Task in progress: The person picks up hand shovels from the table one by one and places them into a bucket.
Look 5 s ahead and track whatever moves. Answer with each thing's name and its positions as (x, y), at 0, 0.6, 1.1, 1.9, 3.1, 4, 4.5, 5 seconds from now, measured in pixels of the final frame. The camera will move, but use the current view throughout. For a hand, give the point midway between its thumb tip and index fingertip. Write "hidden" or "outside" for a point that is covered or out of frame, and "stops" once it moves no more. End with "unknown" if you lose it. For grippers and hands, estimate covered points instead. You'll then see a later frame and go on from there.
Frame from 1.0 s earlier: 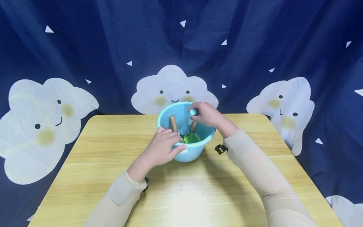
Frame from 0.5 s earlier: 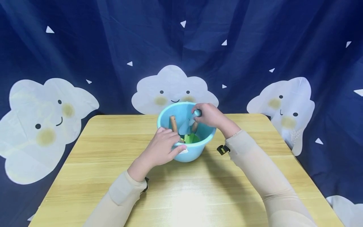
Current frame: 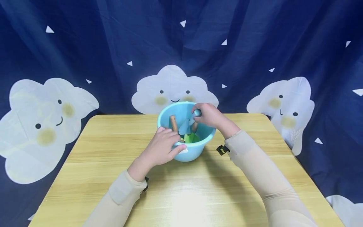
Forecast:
right hand: (193, 116) (192, 115) (194, 110) (195, 125) (190, 147) stops

